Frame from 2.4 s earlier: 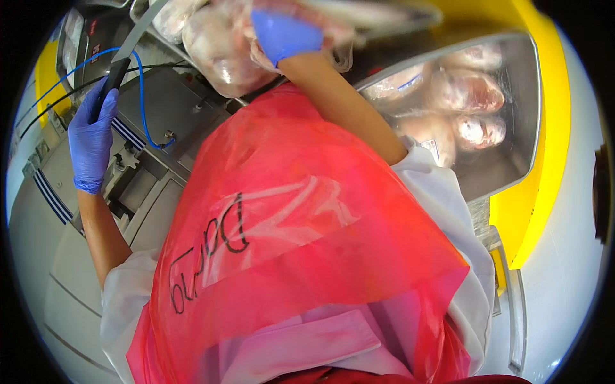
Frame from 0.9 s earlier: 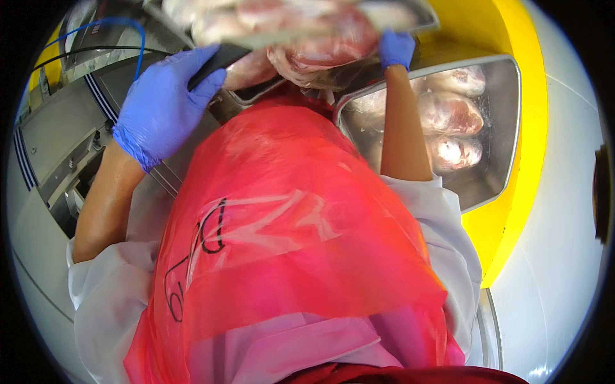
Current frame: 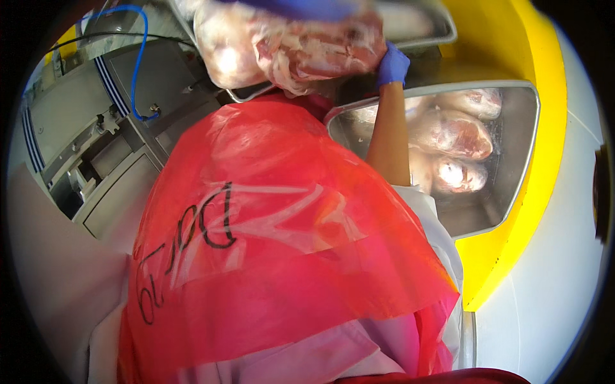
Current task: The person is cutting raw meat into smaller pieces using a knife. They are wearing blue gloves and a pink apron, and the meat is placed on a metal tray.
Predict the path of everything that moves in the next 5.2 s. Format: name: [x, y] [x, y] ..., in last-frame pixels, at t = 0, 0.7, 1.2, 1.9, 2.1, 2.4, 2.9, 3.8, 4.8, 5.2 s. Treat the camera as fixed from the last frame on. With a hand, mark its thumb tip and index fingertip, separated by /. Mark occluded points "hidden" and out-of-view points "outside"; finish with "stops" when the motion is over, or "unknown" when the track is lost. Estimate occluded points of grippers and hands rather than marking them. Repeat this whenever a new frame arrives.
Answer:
black-handled knife: hidden [322, 50] [265, 75] [231, 80] [232, 76] [210, 67] [203, 59] [237, 52] hidden hidden
large slab of raw meat: [317, 46] [316, 44] [320, 46] [321, 44] [318, 45] [313, 50] [309, 41] [325, 43] [301, 41] [302, 41]
left hand: outside [287, 78]/[288, 45] [242, 109]/[241, 95] [220, 117]/[221, 103] [219, 115]/[220, 101] [199, 109]/[201, 95] [195, 102]/[197, 89] [201, 96]/[197, 64] outside outside
right hand: [384, 45]/[381, 38] [380, 46]/[378, 49] [399, 34]/[396, 38] [370, 26]/[379, 32] [349, 21]/[356, 24] outside [378, 25]/[372, 25] [393, 48]/[396, 45] [396, 40]/[385, 49] [387, 38]/[378, 46]

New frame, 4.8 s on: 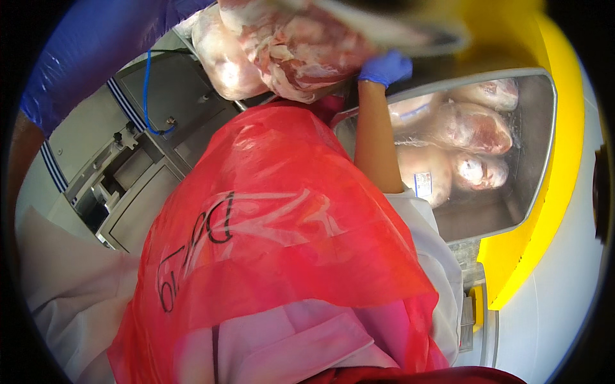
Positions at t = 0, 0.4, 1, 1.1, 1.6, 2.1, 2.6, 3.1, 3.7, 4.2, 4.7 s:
black-handled knife: hidden hidden hidden hidden hidden outside [223, 0] outside [207, 5] [203, 23] [216, 69]
large slab of raw meat: [300, 48] [299, 47] [281, 52] [280, 47] [283, 55] [306, 56] [300, 51] [294, 41] [329, 49] [326, 59] [346, 48]
clear plastic wrap: hidden hidden hidden hidden hidden hidden hidden hidden [353, 104] [338, 115] [435, 145]
left hand: outside outside outside outside [262, 7]/outside [231, 26]/outside [196, 37]/[192, 18] [220, 13]/[215, 12] outside [211, 27]/[209, 17] [209, 110]/[204, 92]
right hand: [396, 37]/[387, 47] [388, 35]/[380, 45] [359, 29]/[362, 35] [354, 28]/[357, 34] [362, 32]/[365, 39] [383, 33]/[388, 37] [357, 20]/[366, 23] [359, 46]/[368, 40] [340, 94]/[348, 91] [343, 90]/[340, 101] [535, 246]/[512, 258]

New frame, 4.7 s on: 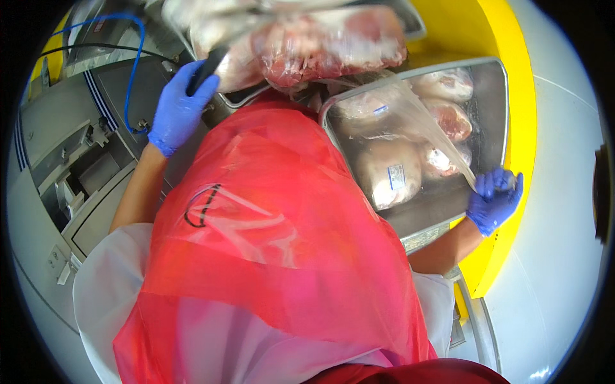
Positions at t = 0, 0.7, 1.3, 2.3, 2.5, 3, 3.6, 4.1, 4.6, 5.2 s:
black-handled knife: [229, 40] [248, 40] [191, 40] [209, 66] [208, 66] [198, 10] [215, 18] [235, 61] [248, 71] [226, 12]
large slab of raw meat: [332, 44] [332, 44] [331, 31] [348, 37] [351, 41] [331, 46] [336, 50] [342, 50] [354, 50] [341, 48]
clear plastic wrap: [418, 115] [400, 97] hidden hidden hidden hidden hidden hidden hidden hidden
left hand: [216, 77]/[208, 65] [229, 56]/[228, 48] [184, 72]/[182, 67] [194, 102]/[192, 90] [190, 98]/[186, 84] [169, 14]/[175, 11] [190, 28]/[184, 25] [229, 97]/[214, 79] [247, 102]/[232, 83] [202, 18]/[176, 29]
right hand: [520, 174]/[506, 189] [388, 129]/[393, 131] [269, 22]/[281, 2] outside outside outside outside outside outside outside

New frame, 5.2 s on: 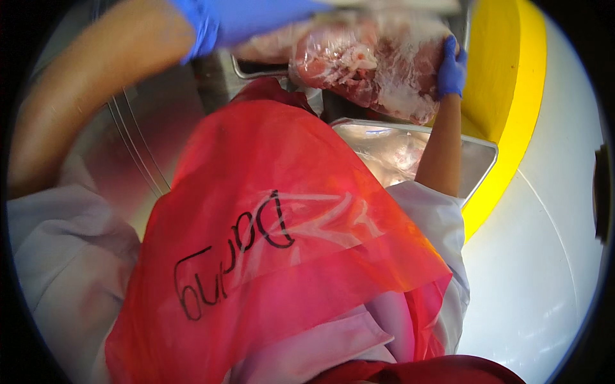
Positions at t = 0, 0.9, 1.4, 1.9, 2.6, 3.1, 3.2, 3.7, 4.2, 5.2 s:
black-handled knife: [341, 8] [279, 27] [286, 21] [292, 20] [291, 17] [297, 36] [304, 26] [313, 17] [313, 19] [363, 28]
large slab of raw meat: [373, 63] [383, 74] [385, 67] [381, 67] [386, 69] [383, 75] [384, 71] [384, 70] [386, 68] [365, 56]
left hand: outside [248, 31]/[245, 21] [251, 25]/[246, 22] [259, 26]/[250, 10] [265, 12]/[272, 5] [271, 31]/[269, 20] [269, 36]/[276, 25] [285, 22]/[272, 15] [293, 24]/[274, 15] [364, 49]/[341, 34]
right hand: [453, 44]/[459, 50] [462, 56]/[459, 57] [463, 50]/[458, 53] [461, 51]/[459, 54] [470, 65]/[469, 72] [466, 70]/[466, 78] [467, 70]/[467, 77] [465, 74]/[464, 79] [465, 82]/[465, 83] [445, 69]/[450, 72]

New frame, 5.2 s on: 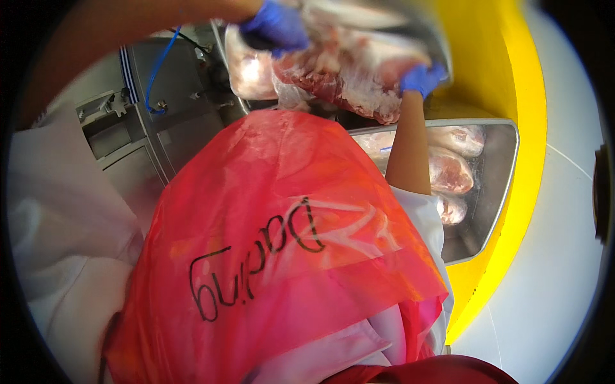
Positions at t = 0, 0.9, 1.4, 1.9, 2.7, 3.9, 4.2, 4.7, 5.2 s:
black-handled knife: [298, 34] [297, 50] [290, 48] [298, 50] [247, 56] [262, 45] [218, 40] [223, 41] [222, 60]
large slab of raw meat: [351, 69] [364, 73] [365, 74] [372, 73] [352, 57] [330, 46] [313, 38] [331, 56] [327, 62]
left hand: [302, 50]/[286, 46] [285, 67]/[270, 59] [282, 60]/[271, 60] [291, 65]/[278, 66] [241, 71]/[247, 89] [246, 64]/[251, 75] [223, 48]/[231, 63] [222, 75]/[221, 78] [197, 86]/[193, 72]
right hand: [427, 55]/[436, 58] [434, 58]/[445, 60] [433, 57]/[444, 59] [436, 59]/[449, 62] [337, 11]/[331, 4] [301, 2]/[315, 31] outside outside outside

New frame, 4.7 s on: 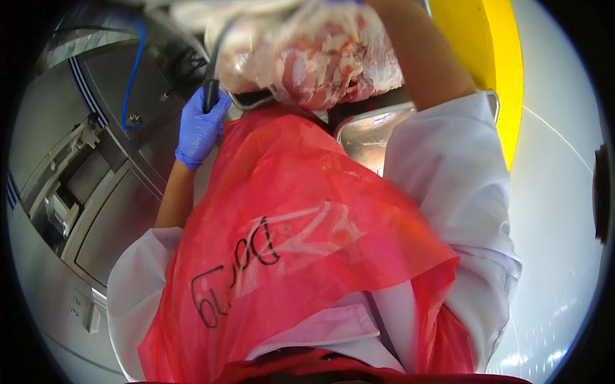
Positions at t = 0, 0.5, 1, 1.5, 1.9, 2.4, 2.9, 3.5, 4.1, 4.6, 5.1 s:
black-handled knife: [214, 56] [241, 89] [244, 75] [261, 48] [292, 73] [293, 74] [272, 119] [339, 129] [363, 108] [382, 92] [338, 78]
large slab of raw meat: [334, 56] [336, 66] [326, 61] [323, 59] [359, 80] [373, 81] [367, 99] [362, 92] [361, 87] [349, 77] [358, 98]
left hand: [226, 98]/[223, 100] [223, 128]/[203, 108] [219, 106]/[191, 103] [240, 69]/[208, 71] [277, 99]/[258, 102] [272, 119]/[259, 92] [248, 163]/[239, 129] [296, 155]/[329, 125] [357, 106]/[362, 75] [360, 106]/[367, 78] [295, 99]/[336, 73]
right hand: outside outside outside outside outside outside [394, 84]/[405, 84] [390, 80]/[431, 77] [402, 74]/[421, 71] [400, 63]/[410, 64] [418, 74]/[426, 70]

